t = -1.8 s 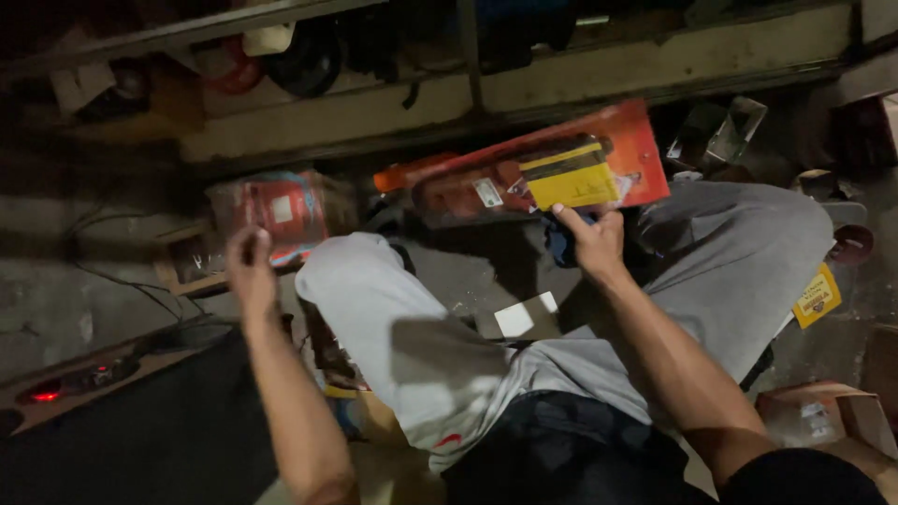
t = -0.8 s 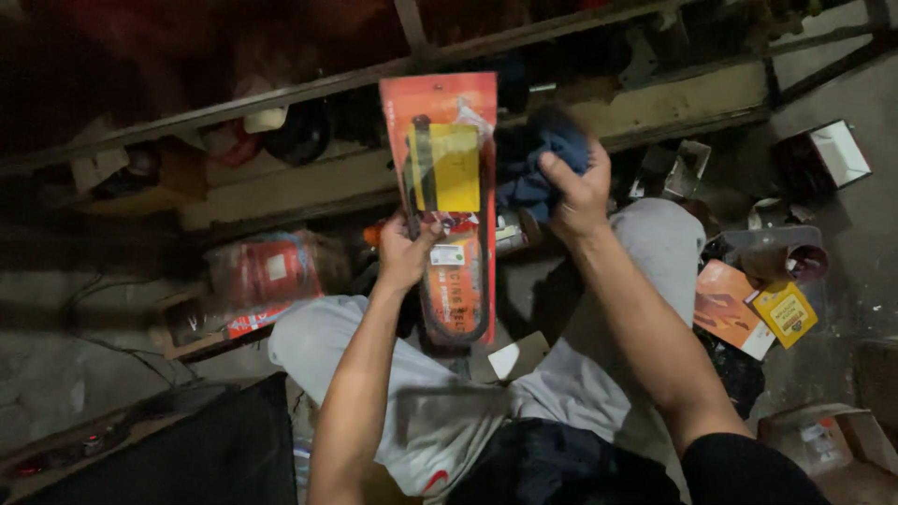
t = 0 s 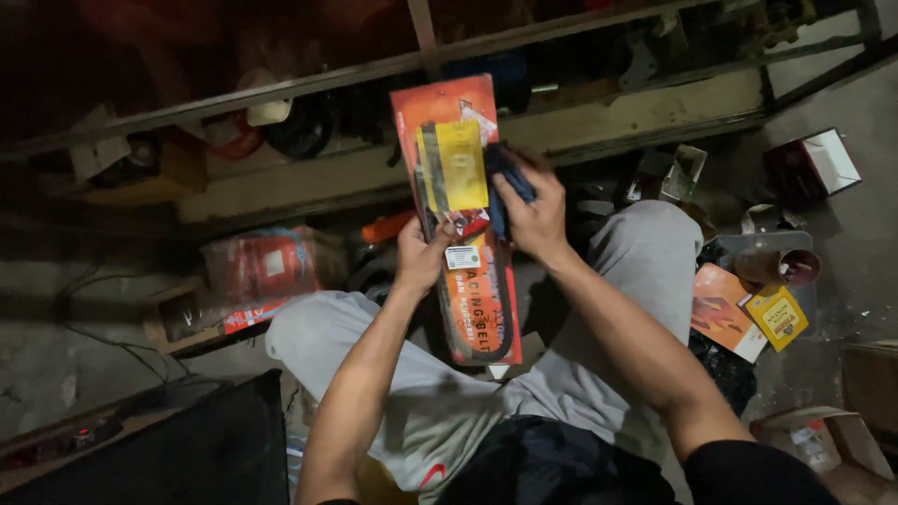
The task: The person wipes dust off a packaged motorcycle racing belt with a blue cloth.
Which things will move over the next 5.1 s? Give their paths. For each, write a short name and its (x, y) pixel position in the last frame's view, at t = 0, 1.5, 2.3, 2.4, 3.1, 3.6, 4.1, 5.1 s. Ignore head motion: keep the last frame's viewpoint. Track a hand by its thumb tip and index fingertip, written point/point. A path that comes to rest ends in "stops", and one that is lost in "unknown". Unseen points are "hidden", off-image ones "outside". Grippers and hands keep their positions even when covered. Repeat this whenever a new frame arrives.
packaged racing belt with orange front and white back: (459, 224) (447, 233) (329, 216) (303, 217) (255, 219) (253, 231) (341, 216) (486, 232)
blue cloth: (508, 182) (496, 195) (474, 263) (477, 263) (454, 275) (450, 277) (442, 300) (538, 242)
left hand: (447, 226)/(446, 220) (445, 246)/(435, 234) (325, 235)/(324, 223) (294, 236)/(293, 218) (229, 249)/(238, 237) (217, 265)/(224, 242) (305, 243)/(312, 216) (450, 271)/(443, 254)
right hand: (495, 190)/(501, 172) (487, 193)/(490, 168) (468, 259)/(458, 239) (474, 262)/(463, 242) (462, 255)/(465, 232) (449, 264)/(452, 247) (458, 247)/(456, 233) (534, 203)/(525, 198)

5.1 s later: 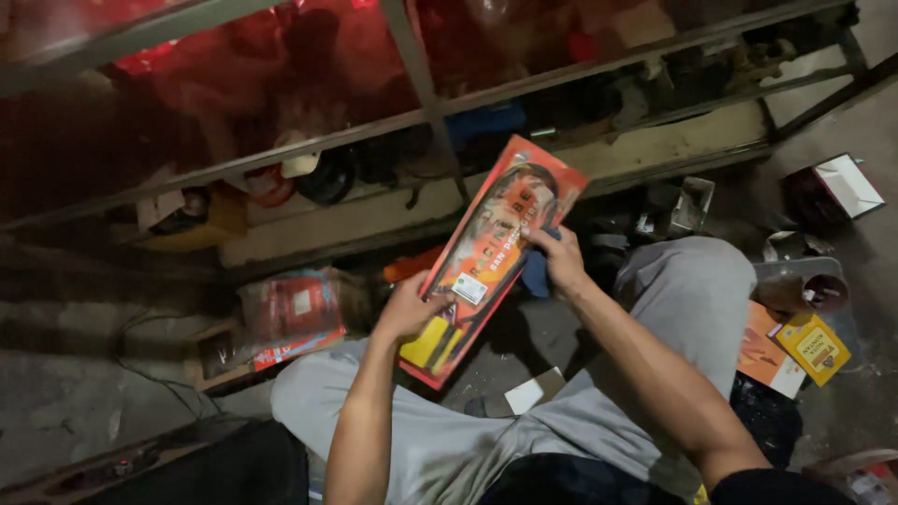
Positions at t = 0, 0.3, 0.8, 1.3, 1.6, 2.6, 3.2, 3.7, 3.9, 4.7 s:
packaged racing belt with orange front and white back: (487, 260) (475, 266) (461, 252) (501, 271) (500, 273) (500, 268) (485, 247) (489, 262) (473, 274) (459, 291)
blue cloth: (537, 267) (560, 217) (503, 266) (489, 264) (510, 267) (573, 189) (526, 210) (535, 226) (512, 249) (442, 217)
left hand: (454, 298)/(448, 282) (451, 295)/(451, 285) (448, 285)/(447, 276) (476, 314)/(470, 299) (474, 317)/(469, 302) (478, 320)/(464, 306) (473, 304)/(462, 284) (463, 283)/(484, 265) (434, 275)/(486, 270) (430, 274)/(468, 255)
right hand: (530, 230)/(523, 226) (568, 201)/(583, 184) (502, 269)/(511, 239) (485, 281)/(466, 252) (478, 291)/(458, 270) (569, 193)/(573, 172) (512, 249)/(493, 227) (517, 218)/(529, 198) (502, 233)/(511, 209) (463, 264)/(440, 233)

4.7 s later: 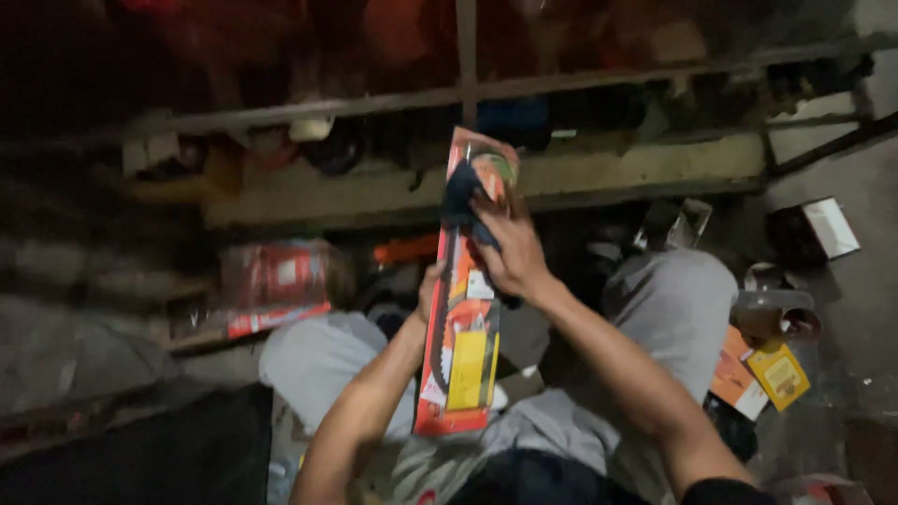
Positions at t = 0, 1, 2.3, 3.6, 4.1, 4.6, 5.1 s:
packaged racing belt with orange front and white back: (467, 281) (315, 234) (318, 223) (358, 233) (346, 247) (347, 261) (353, 239)
blue cloth: (467, 203) (473, 346) (466, 318) (485, 291) (485, 276) (414, 325) (394, 264)
left hand: (441, 260)/(479, 246) (288, 270)/(332, 204) (292, 265)/(329, 208) (336, 259)/(400, 220) (342, 288)/(382, 229) (343, 309)/(381, 238) (348, 301)/(381, 248)
right hand: (481, 253)/(465, 218) (493, 344)/(465, 339) (447, 321)/(438, 297) (493, 259)/(491, 239) (512, 242)/(510, 206) (426, 370)/(401, 329) (404, 303)/(380, 257)

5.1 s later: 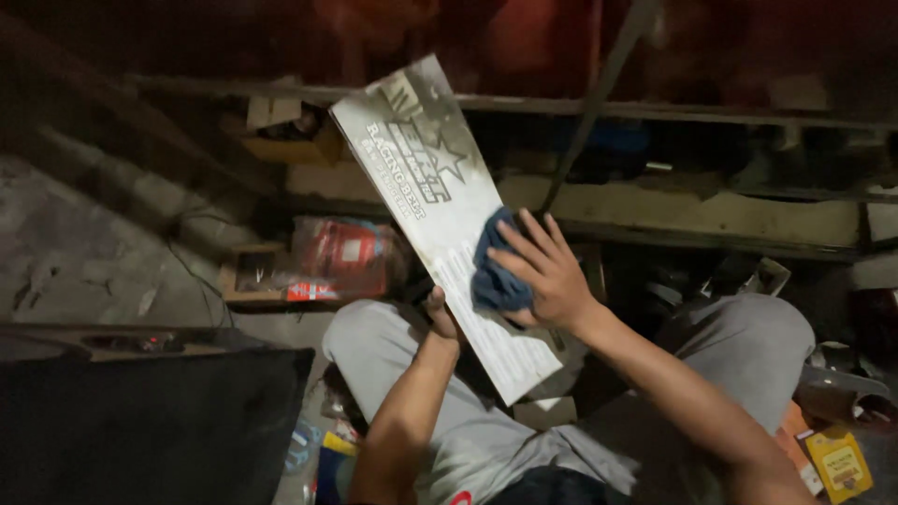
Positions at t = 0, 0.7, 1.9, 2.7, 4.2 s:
packaged racing belt with orange front and white back: (452, 231) (484, 244) (493, 264) (511, 272) (476, 251)
blue cloth: (501, 264) (495, 209) (468, 153) (464, 90) (467, 201)
left hand: (438, 289)/(472, 247) (462, 302)/(495, 275) (503, 344)/(528, 287) (518, 339)/(547, 291) (498, 309)/(507, 272)
right hand: (498, 304)/(493, 253) (485, 253)/(493, 190) (444, 183)/(446, 109) (481, 49)/(493, 36) (475, 223)/(456, 184)

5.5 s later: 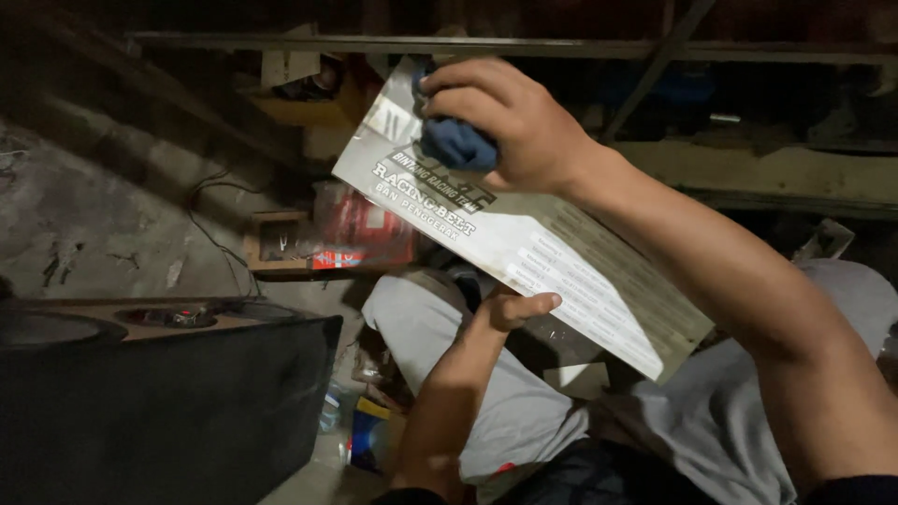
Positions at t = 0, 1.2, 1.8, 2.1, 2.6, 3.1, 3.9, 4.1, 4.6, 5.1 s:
packaged racing belt with orange front and white back: (526, 231) (481, 227) (464, 224) (456, 221) (428, 236) (417, 223) (366, 204) (371, 203) (369, 201) (376, 211)
blue cloth: (455, 135) (461, 242) (428, 227) (429, 238) (341, 235) (355, 178) (589, 245) (540, 269) (569, 260) (646, 236)
left hand: (548, 303)/(561, 261) (436, 260)/(481, 212) (424, 249)/(441, 212) (428, 254)/(447, 217) (430, 263)/(451, 221) (408, 257)/(432, 207) (353, 256)/(377, 194) (355, 256)/(379, 195) (347, 247)/(382, 183) (344, 252)/(377, 184)
right hand: (456, 163)/(432, 110) (461, 281)/(437, 238) (421, 269)/(413, 236) (422, 275)/(407, 241) (354, 252)/(329, 239) (366, 236)/(341, 179) (566, 259)/(580, 220) (537, 297)/(536, 259) (556, 276)/(561, 234) (624, 224)/(641, 210)

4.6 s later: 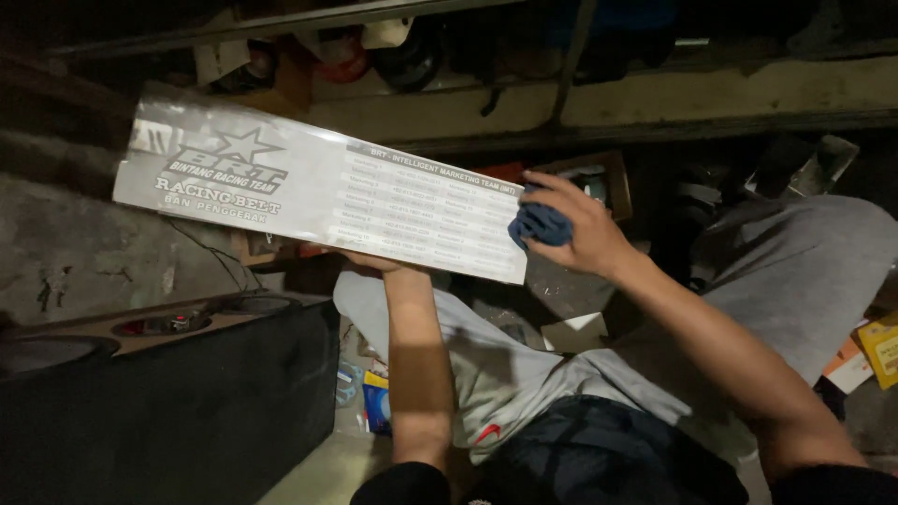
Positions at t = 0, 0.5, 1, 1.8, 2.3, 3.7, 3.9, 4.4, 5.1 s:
packaged racing belt with orange front and white back: (328, 194) (335, 203) (332, 191) (359, 180) (358, 172) (383, 167) (410, 177) (390, 176) (406, 161)
blue cloth: (540, 224) (622, 186) (505, 271) (483, 273) (463, 297) (503, 246) (471, 242) (497, 312) (489, 270)
left hand: (315, 243)/(338, 173) (310, 250)/(331, 175) (324, 231)/(349, 173) (344, 231)/(373, 178) (354, 229)/(384, 180) (383, 213)/(414, 170) (396, 211)/(427, 172) (383, 212)/(421, 172) (397, 212)/(439, 173)
right hand: (530, 242)/(527, 199) (597, 178)/(615, 159) (521, 314)/(489, 276) (486, 302)/(456, 276) (477, 334)/(434, 313) (493, 257)/(496, 215) (458, 261)/(473, 203) (500, 325)/(489, 296) (481, 287)/(482, 244)

